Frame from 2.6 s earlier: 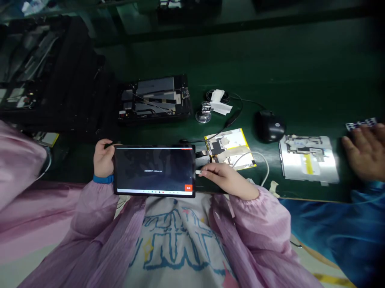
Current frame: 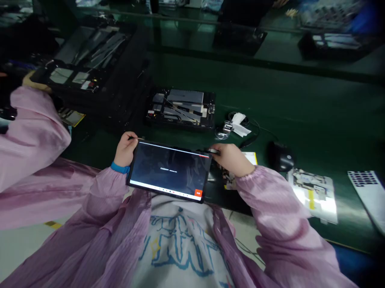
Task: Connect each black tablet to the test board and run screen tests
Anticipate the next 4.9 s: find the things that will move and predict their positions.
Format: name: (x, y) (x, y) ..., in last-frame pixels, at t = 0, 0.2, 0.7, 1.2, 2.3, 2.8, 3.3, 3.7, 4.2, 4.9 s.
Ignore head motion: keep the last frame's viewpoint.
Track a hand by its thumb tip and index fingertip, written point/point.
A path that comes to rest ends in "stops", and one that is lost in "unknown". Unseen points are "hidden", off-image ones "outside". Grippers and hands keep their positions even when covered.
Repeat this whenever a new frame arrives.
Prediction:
black cable with plug: (214, 152) (213, 153) (234, 153) (233, 151) (229, 155) (228, 155) (232, 152) (235, 150) stops
right hand: (214, 153)/(209, 152) (212, 156)/(204, 153) (220, 170)/(217, 169) (215, 175)/(216, 172) (212, 182)/(210, 183) (211, 184)/(208, 183) unknown

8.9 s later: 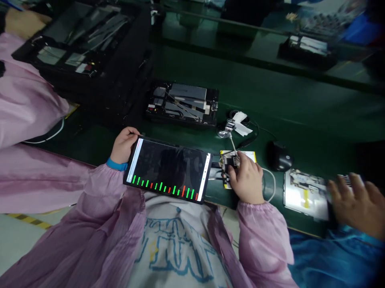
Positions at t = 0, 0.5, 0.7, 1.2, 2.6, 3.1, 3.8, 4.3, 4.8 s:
black tablet: (168, 169) (167, 170) (166, 171) (166, 171) (164, 222) (167, 177) (162, 173) (149, 172) (145, 172)
left hand: (139, 136)/(137, 134) (138, 137)/(137, 135) (138, 137)/(137, 135) (137, 137)/(136, 135) (97, 199)/(86, 211) (125, 184)/(131, 185) (136, 185)/(135, 173) (123, 180)/(120, 170) (115, 168)/(113, 158)
right hand: (229, 166)/(237, 152) (234, 174)/(226, 168) (231, 172)/(221, 167) (228, 172)/(225, 172) (225, 197)/(219, 190) (211, 188)/(203, 179) (185, 180)/(187, 165) (175, 181)/(176, 166) unknown

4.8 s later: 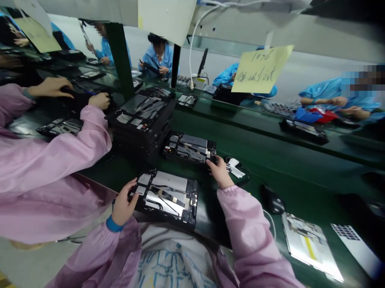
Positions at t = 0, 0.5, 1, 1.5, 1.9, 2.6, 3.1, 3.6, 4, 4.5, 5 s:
black tablet: (165, 196) (166, 197) (170, 194) (160, 191) (140, 181) (140, 174) stops
black tablet: (195, 150) (196, 154) (251, 216) (231, 218) (197, 209) (188, 205) (185, 205) (187, 206) (191, 206) stops
left hand: (137, 191)/(136, 183) (134, 190)/(132, 181) (150, 192)/(152, 186) (146, 192)/(147, 183) (133, 179)/(134, 170) (179, 204)/(179, 204) (180, 199)/(183, 195) (185, 197)/(189, 193) (220, 212)/(226, 205) (246, 209)/(243, 211) (247, 228)/(243, 217)

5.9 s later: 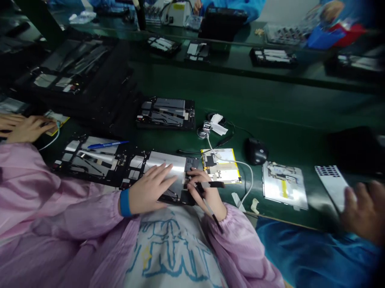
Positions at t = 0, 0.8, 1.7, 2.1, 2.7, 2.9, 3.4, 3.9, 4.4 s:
black tablet: (162, 176) (159, 173) (168, 186) (164, 175) (186, 167) stops
left hand: (169, 202)/(177, 177) (171, 200)/(178, 183) (174, 160)/(181, 158) (182, 155)/(183, 157) (219, 169)/(212, 170) (219, 174)/(213, 171) (216, 159)/(211, 162) (208, 159)/(203, 164) (207, 161)/(202, 165)
right hand: (189, 184)/(188, 184) (202, 172)/(202, 175) (221, 170)/(221, 169) (216, 167)/(218, 167) (217, 168)/(217, 166) (217, 171)/(216, 165) (206, 179)/(215, 163) stops

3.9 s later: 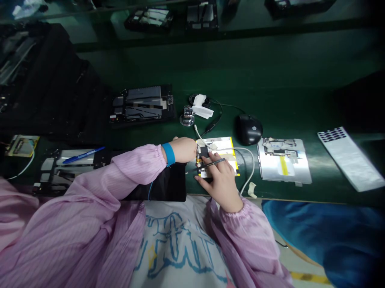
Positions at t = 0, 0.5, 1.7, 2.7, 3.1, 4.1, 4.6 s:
left hand: (194, 152)/(190, 158) (193, 155)/(190, 159) (207, 153)/(205, 154) (206, 163)/(200, 164) (201, 157)/(195, 159) (202, 154)/(196, 153) (171, 161)/(170, 162)
right hand: (197, 175)/(202, 157) (197, 175)/(201, 157) (215, 165)/(211, 164) (207, 169)/(202, 165) (206, 169)/(202, 163) (204, 170)/(200, 160) (202, 175)/(199, 164)

